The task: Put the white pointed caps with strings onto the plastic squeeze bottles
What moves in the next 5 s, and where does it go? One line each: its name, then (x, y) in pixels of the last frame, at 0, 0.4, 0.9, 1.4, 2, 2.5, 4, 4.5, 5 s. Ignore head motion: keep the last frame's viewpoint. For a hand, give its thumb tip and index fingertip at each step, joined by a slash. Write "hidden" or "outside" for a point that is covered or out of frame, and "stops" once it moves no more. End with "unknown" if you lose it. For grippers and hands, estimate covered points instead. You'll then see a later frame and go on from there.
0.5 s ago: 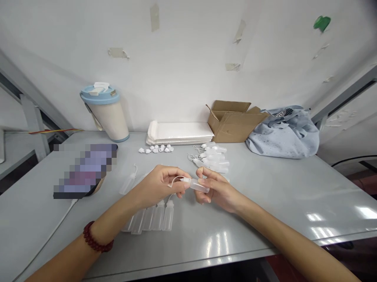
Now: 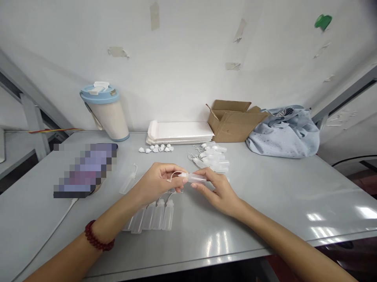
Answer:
translucent squeeze bottle: (197, 179) (198, 176) (200, 178) (197, 180) (198, 178) (199, 180) (222, 160) (217, 158) (217, 158)
translucent squeeze bottle: (168, 216) (168, 216) (168, 216) (168, 216) (168, 216) (168, 216) (168, 216) (167, 215) (184, 200)
white pointed cap: (184, 175) (185, 176) (189, 178) (188, 182) (188, 179) (191, 182) hidden hidden hidden
white pointed cap: (141, 150) (141, 150) (141, 150) (141, 150) (141, 150) (141, 150) (145, 157) (158, 158) (174, 164)
left hand: (189, 178)/(190, 177) (190, 175)/(189, 184) (190, 180)/(187, 191) (195, 183)/(193, 192) (193, 178)/(182, 197) (191, 186)/(191, 191) (143, 158)/(150, 155) (158, 159)/(160, 157) (179, 165)/(173, 167)
right hand: (193, 184)/(193, 180) (197, 179)/(193, 180) (199, 177)/(197, 183) (200, 169)/(203, 186) (201, 178)/(195, 178) (202, 167)/(201, 183) (217, 155)/(213, 153) (175, 242)/(164, 219) (180, 216)/(180, 205)

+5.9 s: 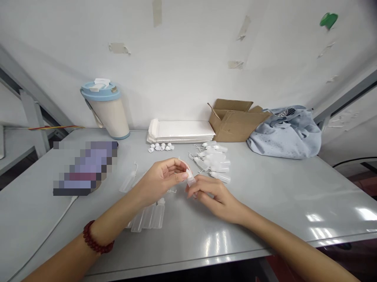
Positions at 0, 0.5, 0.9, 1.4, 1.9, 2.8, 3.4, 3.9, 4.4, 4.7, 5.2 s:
translucent squeeze bottle: (193, 186) (198, 183) (198, 186) (198, 187) (198, 186) (201, 188) (197, 179) (197, 178) (199, 179) (199, 179) (200, 174)
left hand: (190, 173)/(189, 172) (188, 170)/(190, 165) (189, 171)/(188, 170) (190, 172)/(189, 174) (190, 176)/(191, 169) (192, 179)/(192, 175) (191, 174)/(189, 176) (191, 174)/(189, 189) (193, 176)/(184, 192) (192, 181)/(188, 187) (191, 177)/(190, 182)
right hand: (198, 191)/(189, 201) (201, 182)/(203, 188) (200, 182)/(202, 189) (200, 183)/(203, 191) (201, 182)/(204, 189) (202, 182)/(206, 189) (198, 176)/(194, 182) (201, 173)/(198, 177) (202, 177)/(196, 179) (201, 172)/(199, 182) (202, 173)/(196, 173)

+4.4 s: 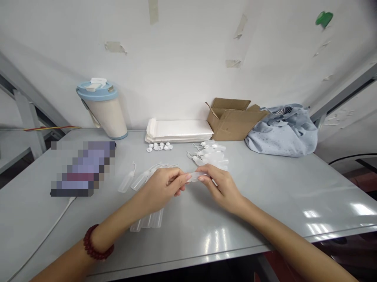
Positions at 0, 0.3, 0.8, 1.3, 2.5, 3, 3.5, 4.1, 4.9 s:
translucent squeeze bottle: hidden hidden hidden hidden (165, 179) (170, 181) (181, 185) (185, 176) (189, 183)
white pointed cap: (149, 149) (149, 149) (149, 149) (149, 149) hidden hidden (150, 155) (180, 166) (183, 166)
left hand: (191, 175)/(183, 191) (190, 180)/(187, 186) (189, 176)/(189, 180) (189, 180)/(187, 190) (149, 154)/(156, 152) (153, 155)/(157, 160) (152, 156)/(155, 155) (183, 167)/(181, 160) (185, 168)/(183, 161)
right hand: (200, 175)/(195, 178) (199, 171)/(198, 181) (200, 172)/(194, 172) (200, 171)/(197, 181) (179, 189)/(171, 178) (171, 189)/(168, 181) (178, 183)/(177, 182) (188, 181)/(181, 181) (190, 179)/(184, 188)

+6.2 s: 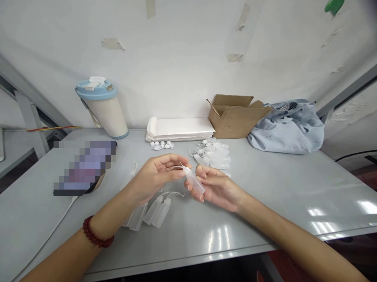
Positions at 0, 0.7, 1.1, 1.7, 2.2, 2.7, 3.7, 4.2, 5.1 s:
translucent squeeze bottle: (196, 183) (197, 182) (194, 173) (192, 174) (197, 174) (196, 173) (196, 175) (197, 178) (224, 153)
white pointed cap: (186, 170) (186, 172) (182, 167) (183, 169) (187, 173) (185, 174) (188, 175) (190, 178) hidden
left hand: (188, 171)/(189, 164) (192, 176)/(192, 171) (189, 170)/(184, 167) (187, 167)/(186, 173) (189, 176)/(191, 181) (190, 174)/(186, 187) (184, 171)/(186, 181) (193, 181)/(188, 193) (154, 152)/(159, 150)
right hand: (197, 176)/(206, 179) (198, 175)/(206, 178) (190, 178)/(191, 173) (195, 172)/(192, 181) (199, 166)/(207, 183) (195, 178)/(191, 175) (197, 171)/(193, 178) (198, 172)/(198, 183) (217, 146)/(217, 143)

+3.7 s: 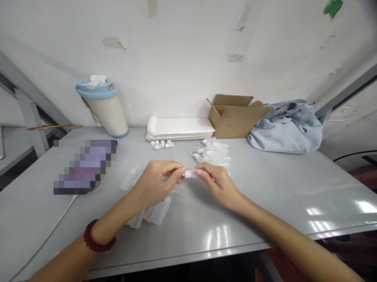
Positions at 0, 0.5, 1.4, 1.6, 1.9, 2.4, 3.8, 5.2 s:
translucent squeeze bottle: (196, 174) (197, 177) (223, 152) (221, 152) (221, 152) (221, 152) (221, 152) hidden
translucent squeeze bottle: (161, 211) (161, 211) (161, 211) (161, 211) (161, 211) (160, 211) (189, 180) (199, 175)
white pointed cap: (157, 146) (157, 146) hidden hidden hidden hidden (184, 172) (188, 173)
left hand: (184, 170)/(186, 179) (193, 179)/(188, 191) (154, 151)/(159, 149) (157, 152)/(161, 149) (159, 153)/(163, 151) (162, 154)/(165, 153) (186, 169)/(186, 171) (190, 173)/(190, 179)
right hand: (197, 169)/(193, 177) (198, 170)/(197, 182) (216, 145)/(216, 142) (218, 145)/(217, 143) (210, 155)/(207, 149) (166, 237)/(160, 213) (196, 191)/(190, 194) (198, 169)/(199, 170)

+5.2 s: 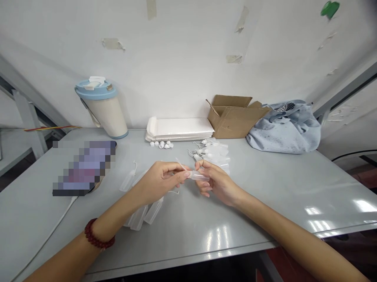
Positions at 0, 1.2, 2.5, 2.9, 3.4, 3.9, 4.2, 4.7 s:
translucent squeeze bottle: (199, 176) (195, 178) (198, 180) (194, 176) (199, 178) (208, 160) (216, 150) (192, 165)
white pointed cap: (188, 174) (188, 178) (189, 178) (185, 175) (190, 177) (196, 156) (191, 159) (181, 165)
left hand: (190, 174)/(190, 180) (193, 175)/(188, 189) (191, 181)/(191, 187) (189, 170)/(184, 190) (191, 177)/(186, 191) (186, 168)/(185, 176) (185, 165)/(184, 173) (185, 166)/(184, 178)
right hand: (198, 170)/(199, 171) (194, 170)/(196, 188) (195, 173)/(203, 188) (194, 180)/(191, 173) (197, 174)/(206, 188) (204, 160)/(200, 159) (220, 145)/(215, 134) (201, 168)/(189, 159)

